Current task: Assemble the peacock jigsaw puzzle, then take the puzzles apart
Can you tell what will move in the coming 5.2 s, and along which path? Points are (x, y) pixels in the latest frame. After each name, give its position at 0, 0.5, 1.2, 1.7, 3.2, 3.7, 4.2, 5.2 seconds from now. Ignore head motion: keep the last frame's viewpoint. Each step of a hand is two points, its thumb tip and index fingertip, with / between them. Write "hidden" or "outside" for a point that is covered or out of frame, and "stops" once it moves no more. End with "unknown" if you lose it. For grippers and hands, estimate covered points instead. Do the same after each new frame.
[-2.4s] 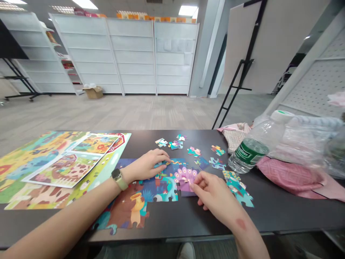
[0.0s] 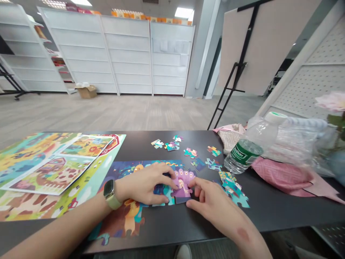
purple peacock tail puzzle piece: (183, 193) (182, 195) (182, 193) (192, 192) (195, 196) stops
blue patterned puzzle piece: (213, 165) (213, 165) (213, 165) (213, 165) (213, 165) (213, 165) (213, 165) (205, 171)
left hand: (168, 204)/(179, 192) (168, 204)/(181, 193) (167, 201)/(180, 192) (167, 202)/(181, 189) (168, 208)/(192, 204) (168, 208)/(190, 202) (168, 207)/(180, 180) (170, 184)/(180, 170)
right hand: (191, 202)/(188, 193) (190, 198)/(188, 196) (189, 201)/(188, 194) (204, 198)/(199, 192) (202, 200)/(191, 186) (204, 197)/(192, 194) (248, 178)/(236, 169) (215, 171)/(209, 169)

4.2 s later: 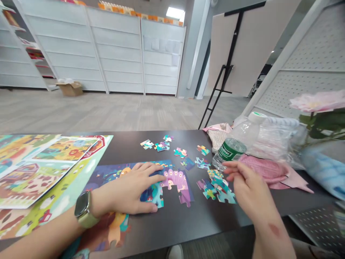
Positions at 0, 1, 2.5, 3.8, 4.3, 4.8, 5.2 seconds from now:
pink and teal peacock body puzzle piece: (181, 153) (181, 153) (173, 191) (172, 196) stops
dark blue corner puzzle piece: (188, 163) (188, 163) (190, 175) hidden hidden hidden hidden
blue patterned puzzle piece: (202, 164) (195, 170) (189, 162) stops
teal multicolored puzzle piece: (162, 146) (162, 146) (162, 146) (162, 146) (162, 146) (151, 144) (143, 145)
left hand: (156, 210)/(169, 181) (159, 186)/(169, 171) (175, 190)/(178, 185) (143, 153)/(143, 145) (152, 149)/(154, 143) (150, 146)/(153, 139) (162, 152)/(168, 143)
right hand: (233, 175)/(223, 167) (203, 170)/(198, 169) (194, 165)/(191, 165) (185, 172)/(181, 164) (196, 166)/(188, 157) (211, 163)/(204, 155) (210, 161)/(204, 155)

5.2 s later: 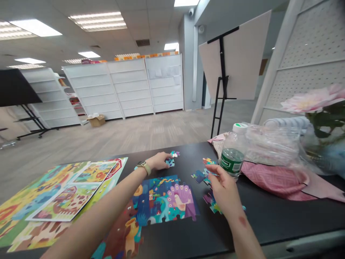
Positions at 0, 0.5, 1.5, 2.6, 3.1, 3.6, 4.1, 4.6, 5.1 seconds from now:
blue patterned puzzle piece: (199, 176) (199, 176) (199, 176) (203, 174) (202, 170) (194, 170) (192, 173) hidden hidden
light blue leaf corner puzzle piece: (170, 163) (178, 163) (170, 169) (143, 181) (143, 181) (143, 180) (143, 182) (154, 193) (157, 200)
teal multicolored puzzle piece: (149, 164) (141, 166) stops
left hand: (168, 168)/(174, 159) (180, 164)/(182, 158) (169, 166)/(171, 166) (141, 178)/(146, 177) (140, 178)/(145, 177) (140, 178)/(145, 177) (141, 179)/(145, 178) (150, 187)/(153, 186) (151, 194)/(156, 190)
right hand: (209, 173)/(205, 168) (206, 173)/(201, 171) (224, 175)/(221, 165) (198, 181)/(192, 172) (199, 181)/(192, 167) (184, 170)/(184, 168) (181, 177)/(181, 172) (172, 184)/(172, 180) (164, 194)/(163, 187)

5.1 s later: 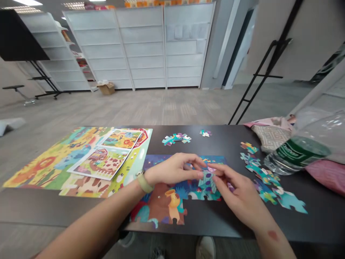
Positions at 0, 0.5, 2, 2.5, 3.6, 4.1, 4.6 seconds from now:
light blue leaf corner puzzle piece: (208, 181) (211, 178) (172, 210) (165, 224) (158, 216) (149, 215) (149, 215)
purple and green puzzle piece: (265, 193) (265, 193) (265, 193) (265, 193) (265, 193) (266, 191) (255, 192)
left hand: (204, 175)/(205, 170) (181, 196)/(196, 170) (192, 178)/(196, 166) (193, 178)/(196, 165) (194, 179)/(197, 165) (190, 177)/(193, 164) (189, 179)/(194, 164)
right hand: (215, 176)/(208, 167) (218, 176)/(214, 160) (185, 235)/(172, 223) (175, 235)/(164, 221) (159, 227)/(154, 212) (278, 194)/(267, 188) (264, 200)/(257, 196)

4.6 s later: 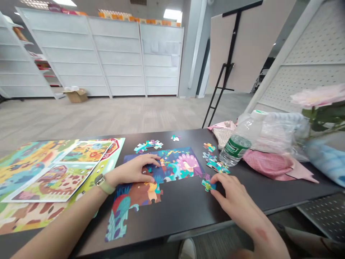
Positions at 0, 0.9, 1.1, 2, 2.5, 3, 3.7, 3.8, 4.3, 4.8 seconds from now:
turquoise animal puzzle piece: (236, 185) (236, 185) (236, 185) (233, 186) (205, 185) (178, 194) (173, 189) (173, 189) (175, 191) (175, 191)
purple and green puzzle piece: (208, 183) (200, 188) stops
left hand: (155, 182)/(160, 168) (151, 184)/(160, 168) (151, 184)/(160, 168) (151, 184)/(160, 168) (151, 185)/(160, 167) (151, 185)/(160, 167) (151, 186)/(160, 167) (151, 185)/(160, 167) (145, 156)/(146, 155) (160, 149)/(163, 142)
right hand: (215, 189)/(211, 186) (209, 189)/(198, 191) (210, 189)/(198, 191) (229, 188)/(228, 180) (208, 194)/(199, 181) (186, 202)/(180, 194) (184, 196)/(171, 194) (185, 198)/(168, 192) (210, 171)/(206, 168) (211, 170)/(206, 169)

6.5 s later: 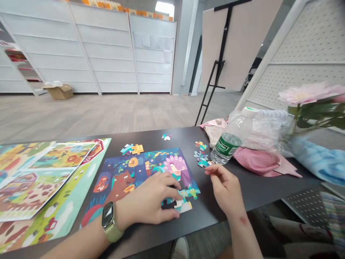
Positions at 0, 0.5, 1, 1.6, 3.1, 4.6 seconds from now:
left hand: (181, 220)/(183, 208) (168, 210)/(175, 194) (168, 207)/(176, 195) (157, 167)/(161, 166) (172, 204)/(179, 191) (167, 175)/(173, 177)
right hand: (214, 174)/(207, 171) (184, 208)/(177, 203) (191, 200)/(183, 193) (200, 178)/(196, 181) (224, 173)/(215, 169) (203, 174)/(204, 166)

